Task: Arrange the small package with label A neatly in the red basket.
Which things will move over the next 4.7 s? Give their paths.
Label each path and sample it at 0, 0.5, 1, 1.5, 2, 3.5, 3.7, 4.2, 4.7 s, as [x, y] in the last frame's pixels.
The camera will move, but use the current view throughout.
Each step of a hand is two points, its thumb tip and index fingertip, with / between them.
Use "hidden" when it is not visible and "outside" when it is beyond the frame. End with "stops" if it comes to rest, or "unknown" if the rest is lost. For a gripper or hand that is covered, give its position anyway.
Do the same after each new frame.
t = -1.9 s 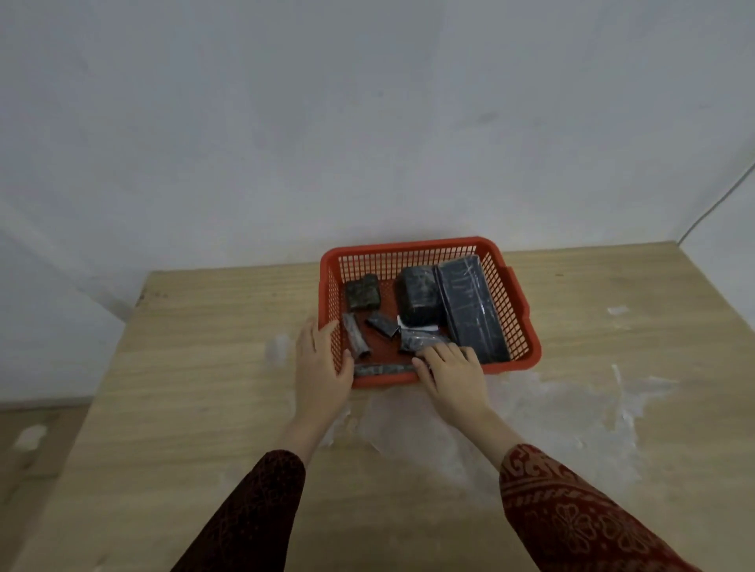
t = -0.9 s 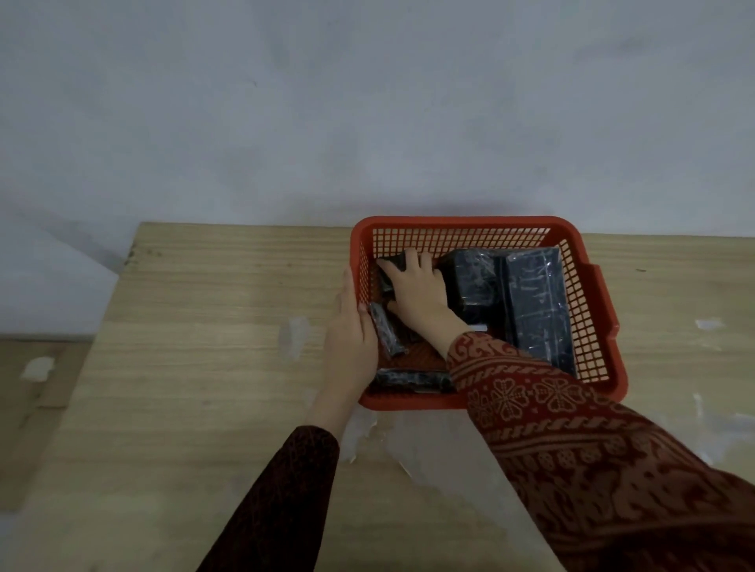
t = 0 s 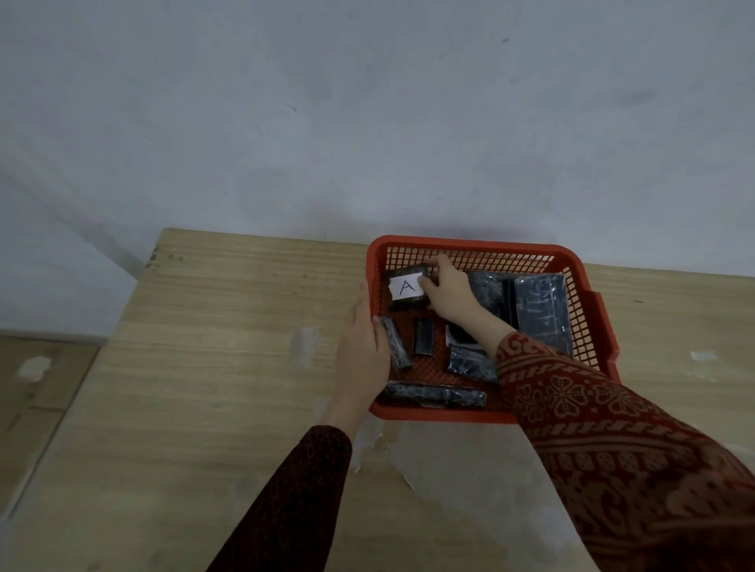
tiny black rectangular package: [425, 336] [425, 336] [425, 336] [425, 336] [425, 336] [419, 318] [415, 318] stops
long flat black package: [541, 316] [541, 316] [539, 321] [530, 311] [540, 514] [533, 528] stops
left hand: [376, 316]/[361, 279] [375, 318]/[361, 281] [387, 327]/[380, 294] [435, 446]/[443, 415] [430, 452]/[438, 408] [388, 349]/[362, 304] stops
right hand: [424, 278]/[425, 269] [405, 304]/[418, 283] [520, 349]/[543, 311] [531, 385]/[577, 312] outside/[530, 502] [413, 318]/[419, 310] [414, 319]/[418, 308] [408, 318]/[415, 305] [384, 346]/[400, 331]

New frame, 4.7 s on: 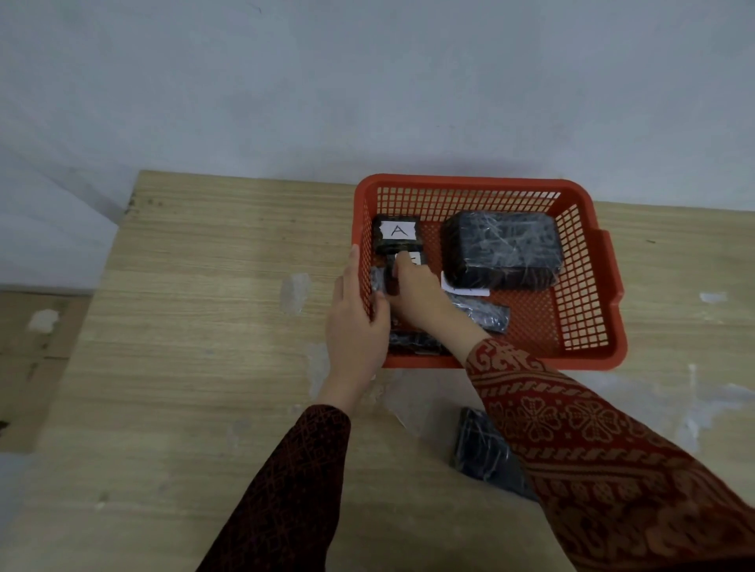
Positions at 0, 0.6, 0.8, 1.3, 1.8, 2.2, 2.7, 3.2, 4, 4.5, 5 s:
small slim wrapped package: [380, 281] [411, 269] [412, 281] [395, 281] [392, 281] [402, 284] stops
flat small package with wide label: [481, 314] [481, 314] [481, 314] [481, 314] [481, 314] [469, 312] [477, 312] [460, 305] [424, 295] [412, 309] [408, 312]
right hand: [377, 291]/[394, 275] [408, 278]/[415, 276] [409, 288]/[416, 275] [398, 284]/[406, 271] [407, 273]/[406, 265] [477, 325]/[465, 310] [485, 331]/[478, 311] [462, 293]/[457, 296] [416, 299]/[422, 284] [409, 311]/[442, 290] [434, 337]/[444, 304]

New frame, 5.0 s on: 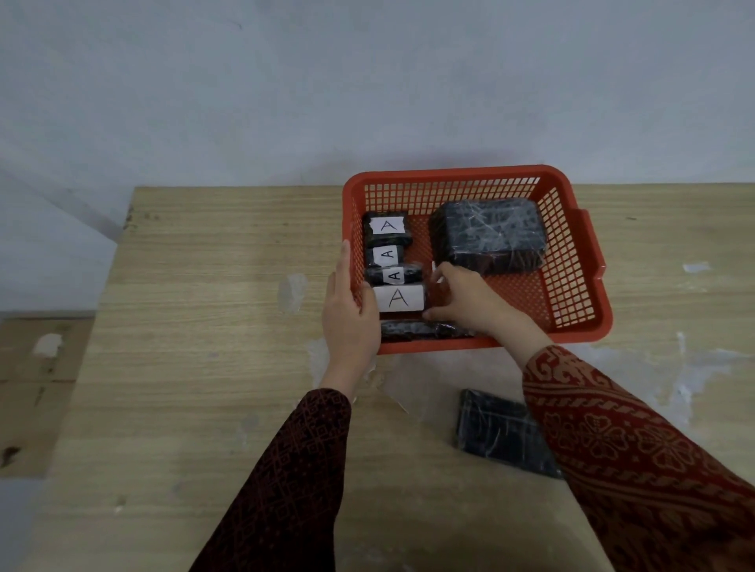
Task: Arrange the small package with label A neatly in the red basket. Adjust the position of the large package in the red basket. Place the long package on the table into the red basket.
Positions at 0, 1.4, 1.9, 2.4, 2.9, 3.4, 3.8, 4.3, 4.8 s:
thin stick-shaped black package: [423, 329] [426, 327] [449, 329] stops
large thick black package: [490, 235] [490, 235] [493, 235] [489, 230] [483, 251] [480, 226] [488, 224] stops
long flat black package: [513, 434] [513, 434] [513, 434] [513, 434] [513, 434] [513, 434] [513, 434] [519, 425] [526, 412]
left hand: [363, 284]/[344, 242] [370, 288]/[349, 241] [423, 288]/[428, 257] [453, 233]/[441, 217] [454, 239]/[432, 216] [487, 261]/[452, 208] [498, 258]/[479, 222] [508, 454]/[510, 412] [519, 451]/[511, 403]
right hand: [429, 323]/[436, 291] [453, 320]/[443, 316] [533, 271]/[537, 245] [525, 265]/[561, 208] [532, 236]/[555, 206] [495, 252]/[513, 215] [536, 317]/[532, 291] [574, 504]/[568, 436] [634, 459]/[620, 424]

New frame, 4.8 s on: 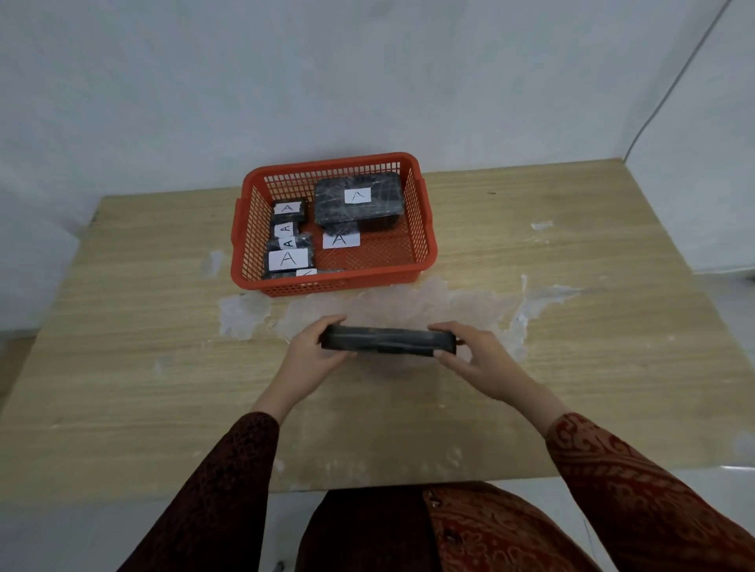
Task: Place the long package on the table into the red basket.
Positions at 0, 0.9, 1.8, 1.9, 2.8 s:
long flat black package: [388, 341] [366, 222] [358, 229] [357, 238] [364, 247]
left hand: [355, 352]/[349, 317] [329, 217]/[316, 210] [317, 241]/[312, 237] [318, 246]/[313, 241] [338, 254]/[322, 240]
right hand: [437, 349]/[429, 324] [398, 233]/[412, 222] [400, 207]/[407, 195] [395, 223]/[404, 205] [362, 258]/[389, 256]

